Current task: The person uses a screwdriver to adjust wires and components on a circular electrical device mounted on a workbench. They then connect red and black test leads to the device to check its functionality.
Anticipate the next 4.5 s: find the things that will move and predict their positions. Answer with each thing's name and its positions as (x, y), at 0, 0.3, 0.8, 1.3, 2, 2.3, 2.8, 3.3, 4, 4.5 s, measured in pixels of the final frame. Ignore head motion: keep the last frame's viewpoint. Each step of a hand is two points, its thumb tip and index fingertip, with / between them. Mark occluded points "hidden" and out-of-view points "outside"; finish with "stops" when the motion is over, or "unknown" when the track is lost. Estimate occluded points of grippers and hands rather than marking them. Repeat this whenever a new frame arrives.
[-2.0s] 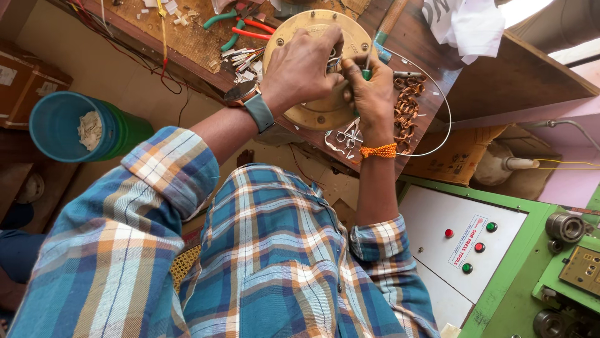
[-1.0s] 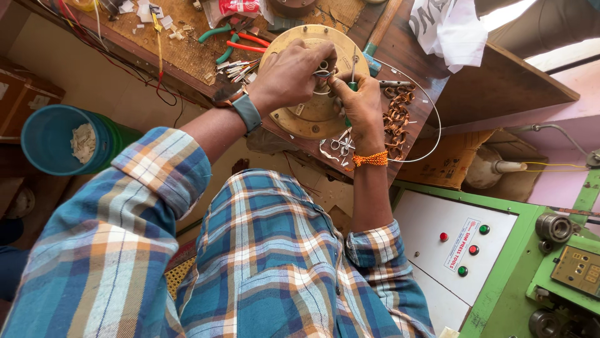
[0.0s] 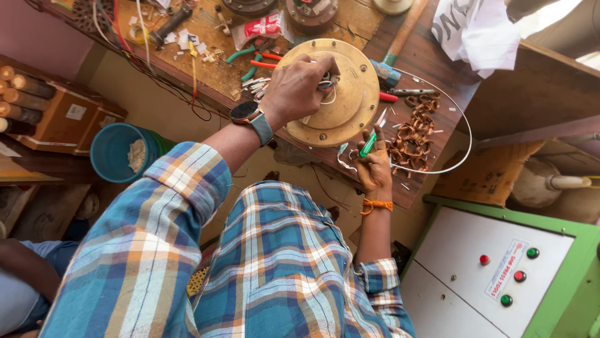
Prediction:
green-handled screwdriver: (371, 140) (457, 142) (426, 129) (454, 110) (371, 105) (368, 104) (367, 103) (368, 102) (367, 96) (368, 96)
right hand: (360, 144)/(377, 116) (459, 147)/(463, 140) (432, 116)/(446, 118) (467, 107)/(475, 101) (372, 105)/(387, 100) (371, 101)/(384, 102) (373, 95)/(379, 99) (366, 100)/(391, 84) (368, 85)/(391, 75) (362, 92)/(390, 79)

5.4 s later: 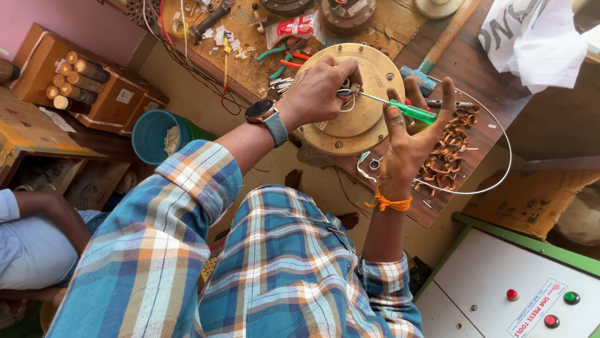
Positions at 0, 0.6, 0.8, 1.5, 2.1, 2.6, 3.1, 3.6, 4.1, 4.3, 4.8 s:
green-handled screwdriver: (398, 107) (397, 103) (397, 111) (495, 178) (385, 124) (381, 121) (387, 122) (380, 121) (376, 120) (375, 119) (374, 111)
left hand: (347, 96)/(353, 80) (348, 95)/(352, 79) (347, 97)/(363, 74) (340, 93)/(367, 77) (343, 87)/(360, 80) (342, 88)/(357, 81) (332, 90)/(352, 82) (335, 90)/(350, 81) stops
right hand: (391, 104)/(443, 84) (392, 99)/(420, 85) (418, 115)/(418, 106) (507, 199)/(512, 177) (378, 124)/(388, 112) (372, 123)/(381, 109) (385, 120)/(386, 112) (376, 117)/(377, 110) (374, 116)/(374, 110) (373, 115)/(373, 111) (375, 102)/(373, 115)

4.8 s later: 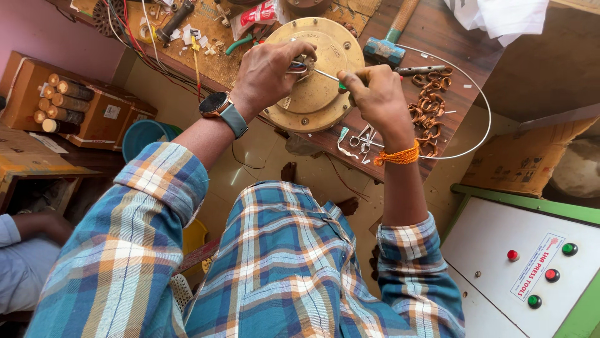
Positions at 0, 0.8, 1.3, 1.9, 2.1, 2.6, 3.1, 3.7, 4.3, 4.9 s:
green-handled screwdriver: (343, 84) (346, 81) (347, 76) (351, 81) (351, 84) (368, 94) (363, 104) (361, 100) (379, 136) (382, 128)
left hand: (302, 67)/(311, 53) (303, 66)/(310, 51) (306, 63)/(313, 48) (306, 64)/(316, 50) (306, 63)/(315, 49) (298, 70)/(309, 26) (309, 90)/(316, 77) (322, 91)/(329, 82) (321, 89)/(325, 85) (325, 90)/(329, 81)
right hand: (342, 73)/(343, 88) (331, 86)/(351, 77) (323, 79)/(338, 54) (335, 79)/(353, 73) (347, 70)/(351, 83) (347, 93)/(350, 82) (341, 95)/(334, 91) (334, 90)/(339, 82) (397, 83)/(395, 91) (367, 110)/(380, 93)

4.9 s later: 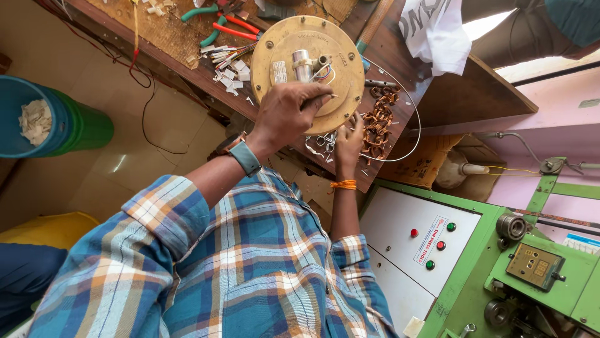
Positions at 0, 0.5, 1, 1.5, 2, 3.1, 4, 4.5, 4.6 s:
steel scissors: (327, 140) (327, 140) (377, 114) (351, 104) (339, 83) (404, 150) (385, 145) (346, 113) (344, 113)
left hand: (327, 97)/(330, 89) (320, 98)/(324, 88) (343, 91)/(346, 90) (347, 90)/(349, 91) (336, 87)/(334, 91) (304, 85)/(313, 84) (322, 96)/(330, 85) (340, 92)/(339, 89) (340, 90)/(340, 88)
right hand: (339, 114)/(350, 101) (330, 116)/(362, 97) (364, 124)/(364, 116) (347, 121)/(357, 97) (337, 126)/(349, 84) (394, 158)/(414, 139) (374, 154)/(392, 131) (348, 144)/(356, 106) (348, 145)/(354, 102)

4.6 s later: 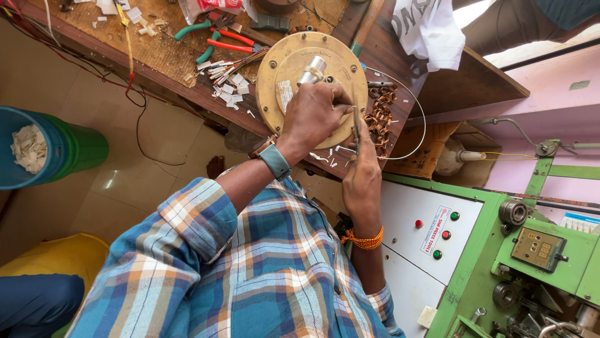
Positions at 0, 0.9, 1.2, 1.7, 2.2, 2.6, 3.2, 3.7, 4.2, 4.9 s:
steel scissors: (357, 130) (357, 109) (357, 104) (354, 130) (373, 149) (360, 149) (360, 149) (360, 149) (370, 109) (379, 140)
left hand: (351, 106)/(350, 104) (341, 100)/(348, 102) (346, 97)/(351, 99) (349, 120)/(338, 113) (360, 150)/(352, 105) (324, 122)/(332, 110) (340, 110)/(347, 107) (346, 112)/(350, 104) (344, 110)/(348, 103) (337, 115)/(352, 96)
right hand: (362, 158)/(365, 117) (363, 155)/(367, 108) (365, 147)/(364, 106) (352, 142)/(356, 113) (364, 148)/(374, 134) (382, 130)/(383, 119) (351, 115)/(358, 104) (372, 114)/(367, 113) (342, 106)/(356, 98) (383, 124)/(379, 115)

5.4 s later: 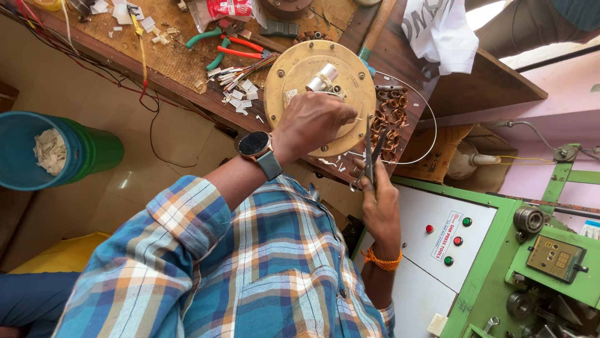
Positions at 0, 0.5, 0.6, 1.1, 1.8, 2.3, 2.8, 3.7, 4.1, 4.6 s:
steel scissors: (369, 160) (361, 128) (360, 126) (359, 142) (368, 150) (374, 121) (374, 121) (374, 121) hidden hidden
left hand: (346, 115)/(353, 116) (358, 115)/(361, 109) (356, 115)/(364, 109) (361, 134)/(347, 117) (324, 119)/(338, 121) (346, 119)/(344, 115) (347, 118)/(343, 115) (343, 120)/(348, 120) (348, 118)/(349, 116) (348, 117)/(347, 113)
right hand: (368, 177)/(376, 147) (364, 159)/(371, 125) (364, 157)/(371, 124) (364, 154)/(364, 125) (368, 145)/(366, 137) (387, 125)/(391, 117) (355, 118)/(358, 111) (379, 122)/(361, 139) (357, 121)/(363, 119) (356, 125)/(367, 114)

